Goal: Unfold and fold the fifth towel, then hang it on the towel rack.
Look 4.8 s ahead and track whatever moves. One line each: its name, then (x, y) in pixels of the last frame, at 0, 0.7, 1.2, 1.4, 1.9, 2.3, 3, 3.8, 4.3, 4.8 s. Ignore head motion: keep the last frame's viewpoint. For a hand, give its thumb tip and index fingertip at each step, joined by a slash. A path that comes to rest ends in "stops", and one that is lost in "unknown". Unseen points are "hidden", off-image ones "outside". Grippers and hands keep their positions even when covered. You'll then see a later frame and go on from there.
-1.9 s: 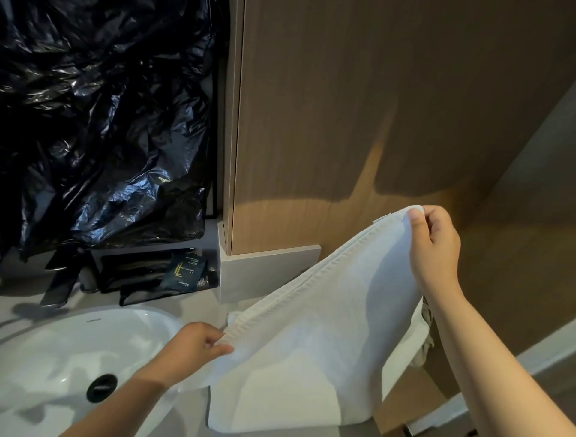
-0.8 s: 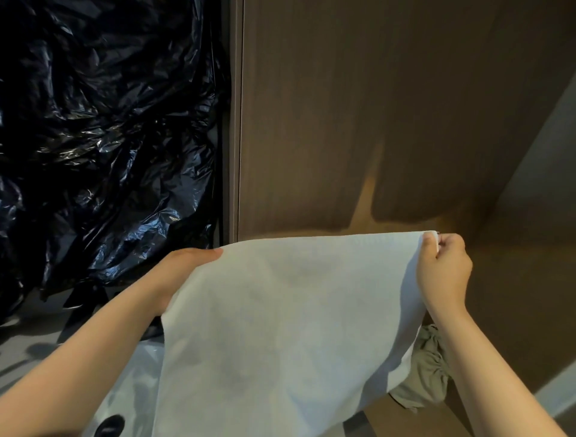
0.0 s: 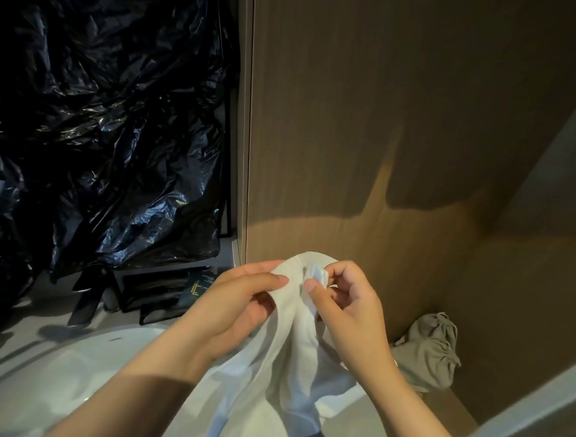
white towel: (279, 365) (259, 377) (267, 373) (264, 373) (260, 375) (259, 381) (267, 374) (255, 345) (284, 379) (284, 395)
left hand: (289, 290)/(298, 270) (261, 308)/(279, 293) (261, 304)/(274, 290) (251, 309)/(260, 298) (254, 311)/(255, 283) (251, 304)/(260, 282) (254, 286)/(253, 261) (180, 234)/(198, 213) (231, 274)/(239, 268) (255, 304)/(244, 283)
right hand: (309, 281)/(319, 287) (283, 309)/(290, 288) (274, 311)/(292, 309) (274, 309)/(288, 309) (279, 300)/(283, 308) (277, 297)/(278, 303) (290, 291)/(300, 292) (358, 249)/(356, 255) (335, 275)/(339, 270) (331, 362)/(342, 351)

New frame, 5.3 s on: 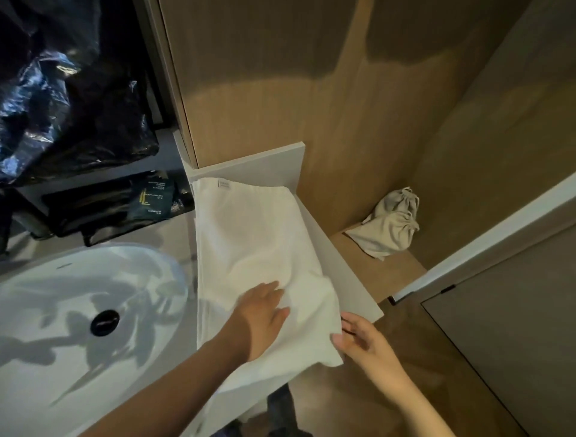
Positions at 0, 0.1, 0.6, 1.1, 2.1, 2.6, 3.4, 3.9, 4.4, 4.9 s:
white towel: (261, 279) (262, 277) (269, 279) (284, 317) (279, 304) (289, 311) (262, 334) (269, 333) (277, 349) (268, 357)
left hand: (298, 302)/(283, 283) (290, 303)/(285, 280) (301, 290)/(287, 269) (253, 332)/(243, 313) (233, 358)/(232, 350) (247, 355)/(244, 353) (223, 399)/(215, 414) (220, 364)/(230, 361) (196, 409)/outside outside/(205, 433)
right hand: (327, 333)/(334, 313) (321, 369)/(334, 329) (341, 344)/(339, 329) (341, 389)/(358, 335) (343, 305)/(330, 318) (350, 288)/(337, 301) (305, 302)/(298, 317) (303, 418)/(318, 356) (375, 374)/(356, 363) (310, 376)/(328, 366)

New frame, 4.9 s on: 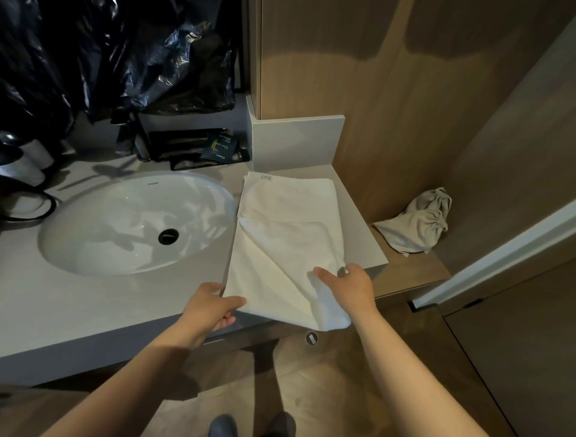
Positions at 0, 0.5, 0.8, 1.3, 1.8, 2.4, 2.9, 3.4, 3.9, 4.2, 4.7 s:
white towel: (288, 250) (290, 242) (279, 247) (265, 247) (270, 259) (295, 231) (305, 236) (303, 229) (304, 225) (305, 222) (302, 226)
left hand: (244, 298)/(234, 292) (232, 250)/(242, 249) (233, 272)/(228, 274) (214, 274)/(218, 282) (239, 238)/(227, 229) (257, 195)/(256, 208) (272, 214)/(255, 199) (281, 201)/(272, 184) (310, 241)/(299, 215) (302, 233)/(291, 222) (272, 267)/(260, 275)
right hand: (316, 268)/(332, 271) (341, 229)/(337, 224) (321, 232)/(320, 223) (239, 319)/(239, 290) (313, 253)/(325, 242) (337, 184)/(336, 184) (339, 235)/(350, 233) (352, 224)/(361, 222) (358, 252)/(365, 258) (362, 262)/(364, 278) (318, 273)/(317, 277)

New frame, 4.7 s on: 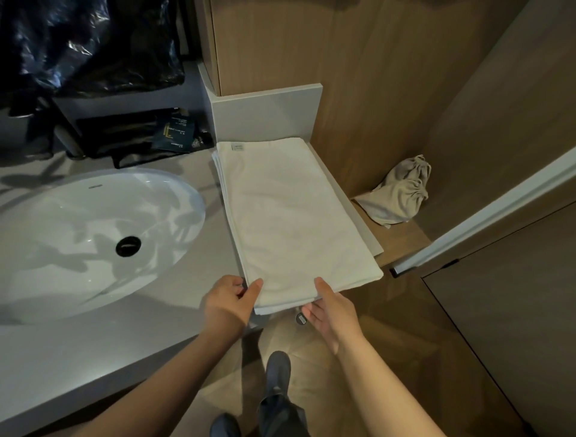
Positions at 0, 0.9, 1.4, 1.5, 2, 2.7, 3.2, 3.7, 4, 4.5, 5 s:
white towel: (288, 225) (283, 231) (284, 233) (284, 234) (291, 226) outside hidden hidden hidden hidden hidden
left hand: (258, 278)/(246, 289) (255, 282)/(234, 280) (239, 209)/(224, 225) (239, 199)/(224, 216) (244, 186)/(236, 198) outside unknown
right hand: (312, 278)/(311, 281) (342, 280)/(375, 279) (318, 210)/(332, 207) (316, 202)/(332, 200) (317, 182)/(321, 188) outside unknown

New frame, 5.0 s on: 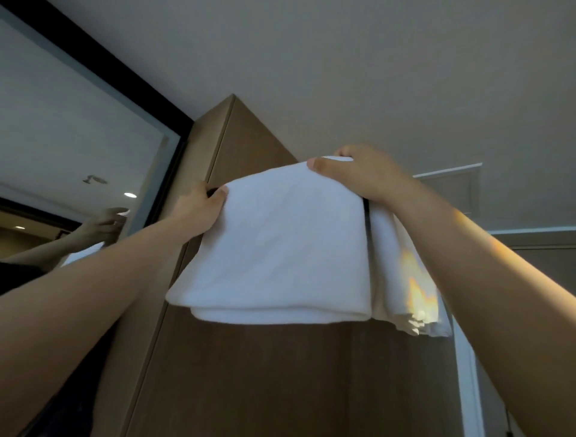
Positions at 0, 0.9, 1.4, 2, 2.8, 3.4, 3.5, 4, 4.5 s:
white towel: (284, 245) (264, 232) (277, 233) (292, 228) (291, 227) (295, 232) (298, 233) (309, 232) (311, 233)
left hand: (222, 183)/(214, 200) (218, 204)/(199, 205) (299, 237)/(277, 202) (300, 265)/(298, 204) (287, 261)/(296, 209) (286, 257)/(297, 207) (290, 258)/(300, 214) (300, 258)/(277, 272) (309, 278)/(279, 293)
right hand: (309, 159)/(332, 174) (294, 164)/(328, 176) (357, 211)/(352, 192) (319, 288)/(290, 262) (320, 242)/(327, 221) (323, 251)/(323, 261) (315, 264)/(312, 263) (313, 276)/(306, 279) (323, 276)/(325, 297)

